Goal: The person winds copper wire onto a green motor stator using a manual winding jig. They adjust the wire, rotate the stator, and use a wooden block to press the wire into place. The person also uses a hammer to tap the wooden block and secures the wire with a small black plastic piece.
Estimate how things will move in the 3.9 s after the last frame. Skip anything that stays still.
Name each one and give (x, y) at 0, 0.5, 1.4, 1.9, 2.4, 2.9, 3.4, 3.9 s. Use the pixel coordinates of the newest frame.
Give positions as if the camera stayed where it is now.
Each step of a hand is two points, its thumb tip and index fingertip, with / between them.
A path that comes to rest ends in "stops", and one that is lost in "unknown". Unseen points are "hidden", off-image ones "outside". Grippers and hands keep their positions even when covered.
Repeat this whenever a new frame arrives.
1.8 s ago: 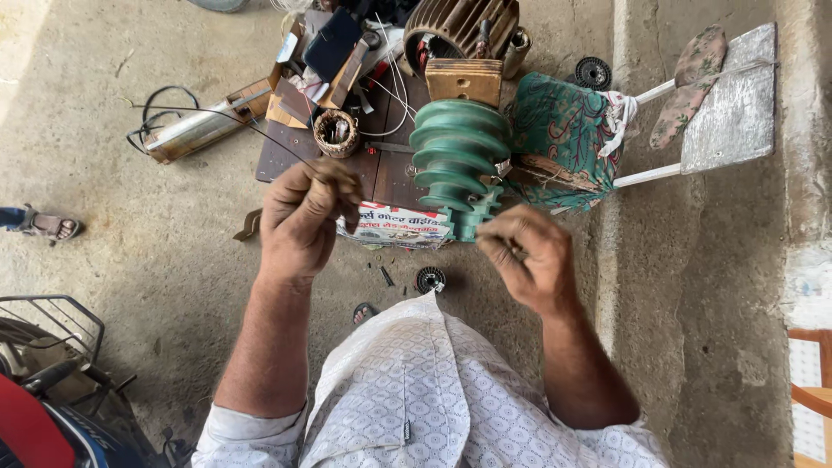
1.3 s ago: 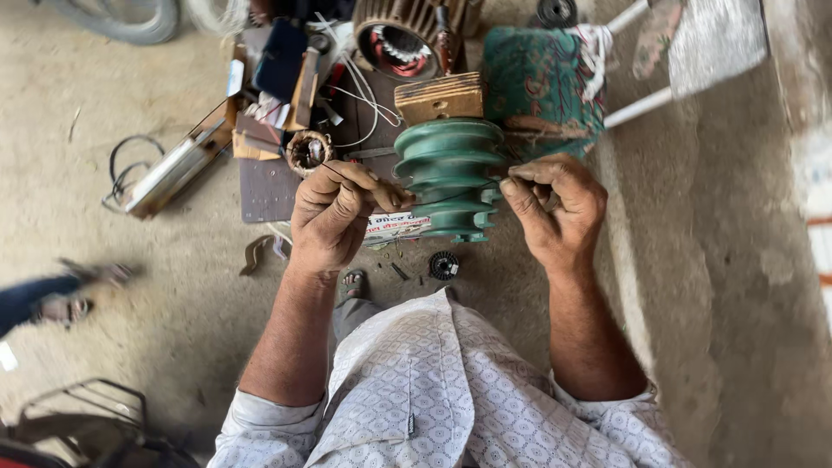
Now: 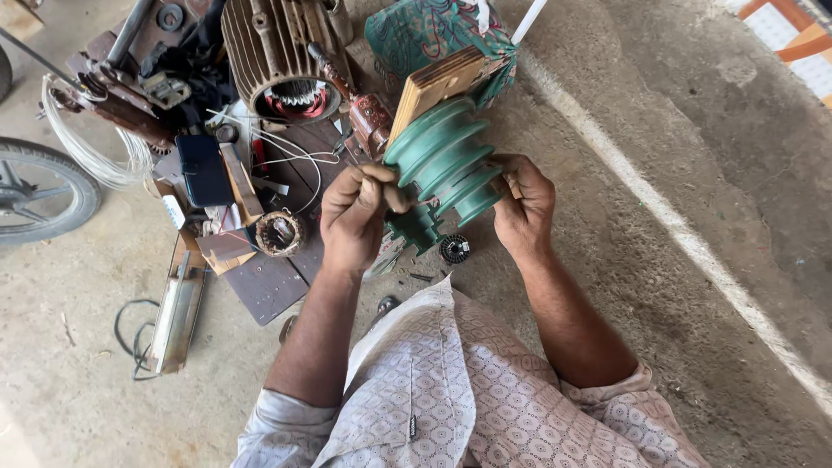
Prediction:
wooden winding jig with green stepped formers: (435, 153) (405, 167) (383, 161) (404, 163) (392, 160) (417, 167) (397, 158) (401, 160)
copper wire: (462, 181) (433, 193) (455, 201) (462, 198) (445, 194) (479, 191) (433, 186) (470, 189)
left hand: (368, 182)/(388, 178) (329, 147)/(346, 149) (394, 45)/(411, 55) (407, 54)/(414, 65) (418, 42)/(433, 49) (408, 63)/(416, 53) (416, 42)/(423, 57) (420, 45)/(423, 69)
right hand: (491, 176)/(486, 166) (469, 177)/(466, 163) (459, 202)/(455, 196) (388, 260)/(383, 253) (406, 236)/(416, 259) (429, 234)/(426, 260) (460, 181)/(487, 199) (360, 273)/(366, 284)

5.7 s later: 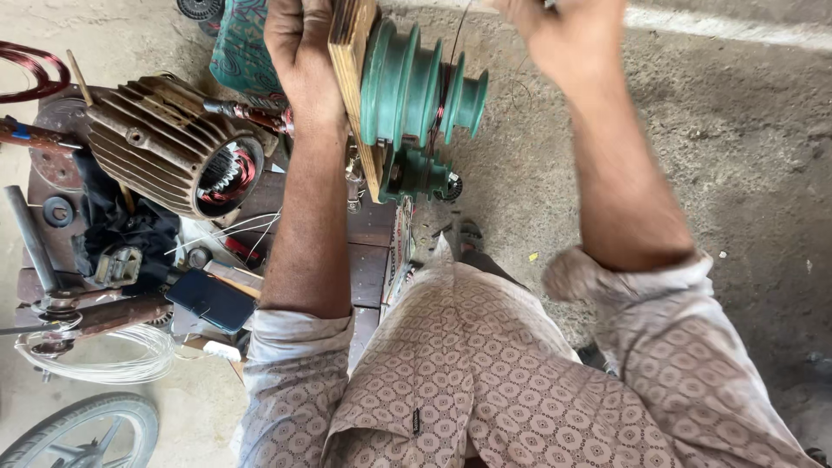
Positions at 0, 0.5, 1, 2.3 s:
right hand: (491, 27)/(490, 42) (445, 209)/(444, 213) (432, 200)/(432, 206) (436, 150)/(439, 159)

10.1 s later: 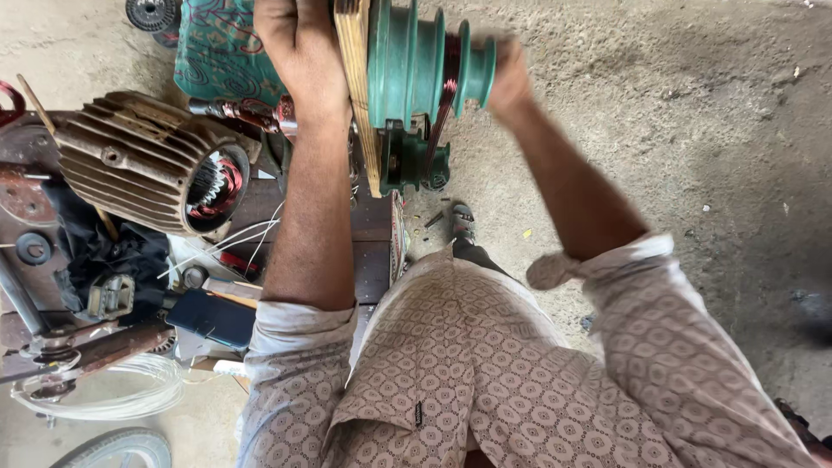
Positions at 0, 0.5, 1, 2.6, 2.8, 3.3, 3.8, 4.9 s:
copper wire: (449, 88) (444, 90) (450, 101) (451, 102) (451, 102) (442, 102) (451, 103) (439, 104)
left hand: outside/(332, 6) outside/(323, 1) outside/(318, 2) outside/(316, 2) outside/(318, 11) outside/(314, 14) outside/(319, 9) outside/(310, 16)
right hand: (452, 61)/(481, 32) (442, 188)/(447, 195) (446, 132)/(444, 144) (455, 62)/(447, 59) (434, 177)/(439, 193) (486, 50)/(497, 45) (422, 196)/(433, 211) (440, 204)/(452, 222)

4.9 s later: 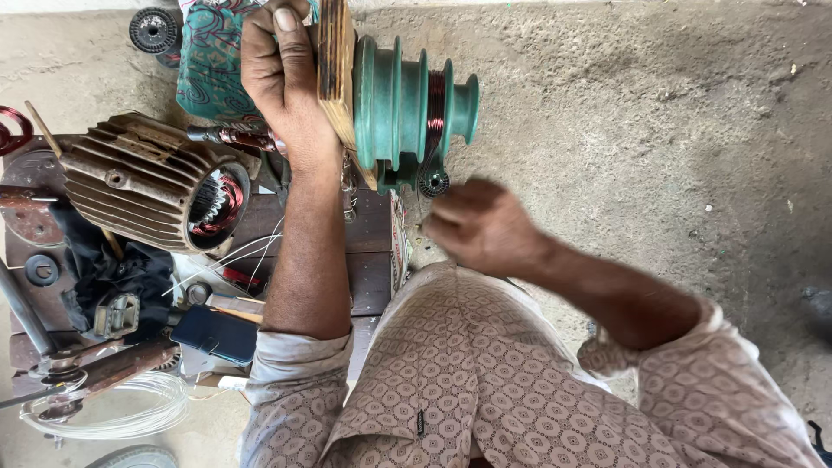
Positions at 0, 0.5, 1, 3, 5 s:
wooden winding jig with green stepped formers: (390, 107) (397, 108) (390, 107) (387, 76) (396, 70)
copper wire: (435, 117) (446, 116) (435, 122) (427, 100) (433, 97)
left hand: (281, 19)/(305, 39) (287, 25)/(309, 47) (280, 26)/(305, 36) outside outside
right hand: (440, 215)/(452, 233) (439, 140)/(436, 145) (464, 155)/(498, 158) outside (450, 37)/(452, 33)

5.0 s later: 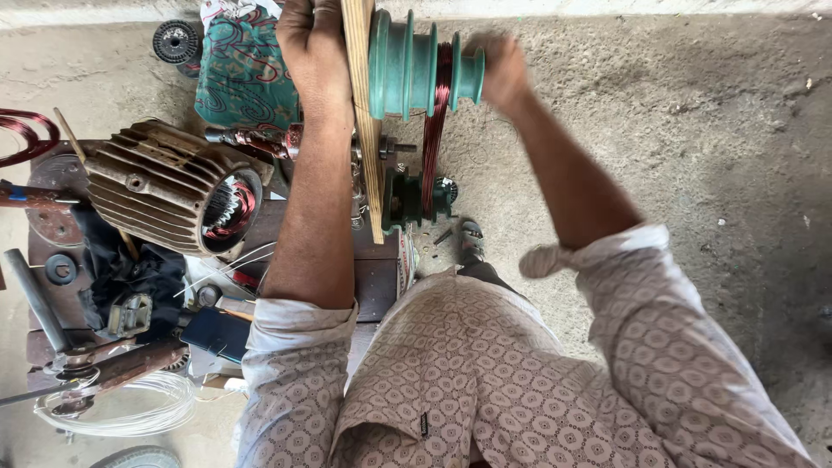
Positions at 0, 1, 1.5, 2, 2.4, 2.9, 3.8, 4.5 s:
copper wire: (437, 110) (436, 117) (437, 116) (448, 121) (440, 123) (448, 126) (446, 121) (441, 118)
left hand: outside/(343, 4) (381, 42)/(353, 5) (383, 39)/(361, 10) (389, 41)/(367, 13) (386, 35)/(370, 11) (386, 42)/(364, 12) (386, 42)/(370, 22) (385, 32)/(362, 4)
right hand: (454, 55)/(456, 50) (440, 78)/(450, 87) (441, 221)/(454, 227) (448, 161)/(451, 170) (442, 234)/(454, 242) (444, 144)/(453, 159) (445, 139)/(448, 151) (462, 48)/(461, 46)

